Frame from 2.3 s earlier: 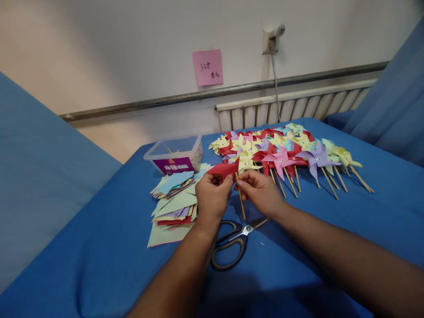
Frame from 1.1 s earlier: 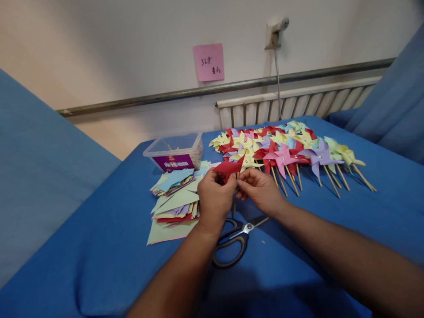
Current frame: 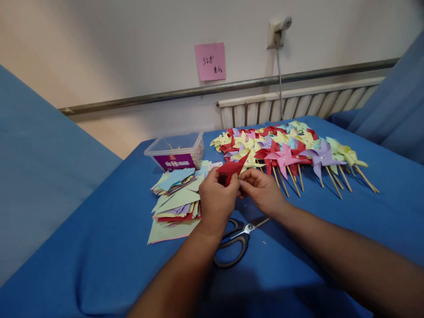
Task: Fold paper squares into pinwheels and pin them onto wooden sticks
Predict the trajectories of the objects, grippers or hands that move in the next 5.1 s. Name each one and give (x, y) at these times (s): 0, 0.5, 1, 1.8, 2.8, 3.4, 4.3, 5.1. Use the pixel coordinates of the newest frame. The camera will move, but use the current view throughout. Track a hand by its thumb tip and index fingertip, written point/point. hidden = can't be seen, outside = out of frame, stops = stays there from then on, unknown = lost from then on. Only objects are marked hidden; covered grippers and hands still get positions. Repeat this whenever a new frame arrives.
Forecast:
left hand: (235, 176)/(233, 172) (235, 176)/(232, 172) (235, 176)/(233, 173) (235, 177)/(233, 173) (235, 177)/(233, 173) (238, 175)/(234, 169) (239, 172)/(229, 166) (243, 180)/(235, 172)
right hand: (234, 182)/(241, 183) (234, 183)/(241, 184) (233, 184)/(241, 183) (234, 183)/(241, 183) (235, 184)/(242, 185) (235, 180)/(244, 183) (238, 176)/(240, 175) (235, 175)/(235, 174)

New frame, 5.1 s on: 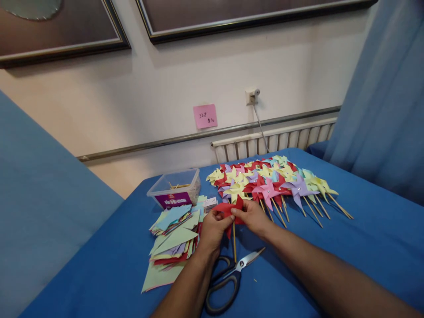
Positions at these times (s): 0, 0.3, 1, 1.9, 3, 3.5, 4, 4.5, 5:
red paper pinwheel on a wooden stick: (231, 210) (231, 207) (233, 204) (233, 206) (232, 206) (233, 206) (232, 205) (232, 204) (225, 201)
left hand: (237, 216)/(230, 208) (235, 213)/(228, 206) (238, 209)/(231, 204) (238, 209)/(231, 205) (238, 210)/(232, 204) (236, 209)/(230, 204) (236, 210)/(230, 205) (237, 210)/(231, 205) (230, 203)/(224, 201)
right hand: (229, 211)/(230, 210) (229, 209)/(231, 207) (233, 203)/(231, 202) (234, 202)/(233, 205) (233, 204)/(233, 205) (231, 205)/(233, 207) (231, 205)/(233, 207) (232, 205)/(233, 206) (233, 202)/(233, 206)

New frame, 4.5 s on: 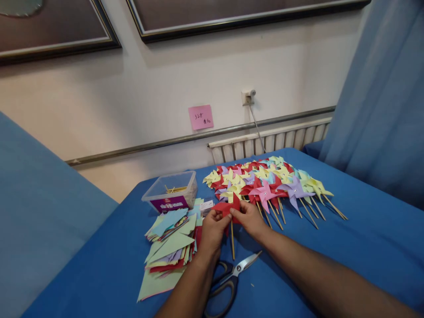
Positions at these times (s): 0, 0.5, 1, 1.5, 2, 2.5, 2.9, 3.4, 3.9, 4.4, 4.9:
red paper pinwheel on a wooden stick: (229, 208) (222, 205) (214, 201) (214, 202) (215, 202) (224, 192) (217, 200) (216, 205) (225, 210) (227, 211) (230, 212)
left hand: (234, 214)/(228, 209) (227, 208)/(221, 205) (217, 205)/(214, 201) (214, 204)/(213, 205) (216, 204)/(216, 204) (211, 204)/(207, 200) (217, 204)/(216, 204) (218, 205)/(216, 204) (229, 211)/(227, 208) (232, 213)/(230, 210) (233, 215)/(232, 210)
right hand: (230, 210)/(230, 210) (230, 206)/(230, 210) (222, 219)/(228, 222) (224, 217)/(231, 220) (225, 214)/(232, 219) (231, 207)/(230, 213) (225, 216)/(225, 223) (229, 211)/(228, 217) (233, 208)/(233, 212) (236, 204)/(235, 211) (236, 205)/(234, 212)

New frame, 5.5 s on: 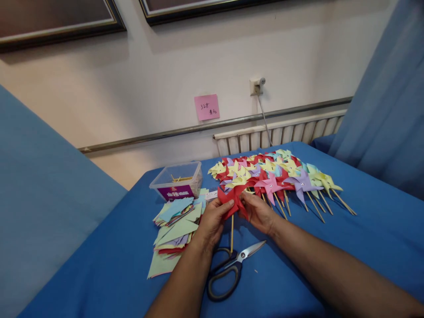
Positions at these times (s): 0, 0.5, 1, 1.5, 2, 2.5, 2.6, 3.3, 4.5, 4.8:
right hand: (242, 193)/(240, 201) (239, 198)/(237, 196) (241, 200)/(236, 195) (239, 201)/(235, 198) (237, 198)/(235, 199) stops

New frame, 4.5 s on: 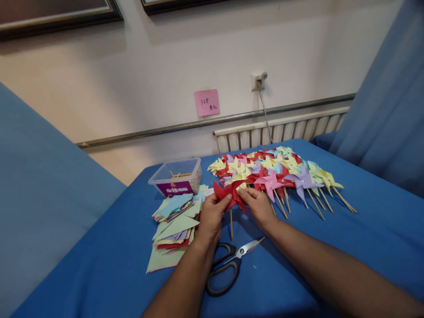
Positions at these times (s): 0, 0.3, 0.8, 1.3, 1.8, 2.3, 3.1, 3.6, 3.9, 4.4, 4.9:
right hand: (238, 191)/(237, 199) (236, 193)/(235, 199) (236, 194)/(235, 198) (234, 197)/(233, 197) (234, 197)/(232, 198) (235, 197)/(233, 199) (237, 192)/(237, 202) (244, 185)/(241, 188) (236, 193)/(236, 195) (236, 194)/(241, 198) (229, 208)/(236, 199)

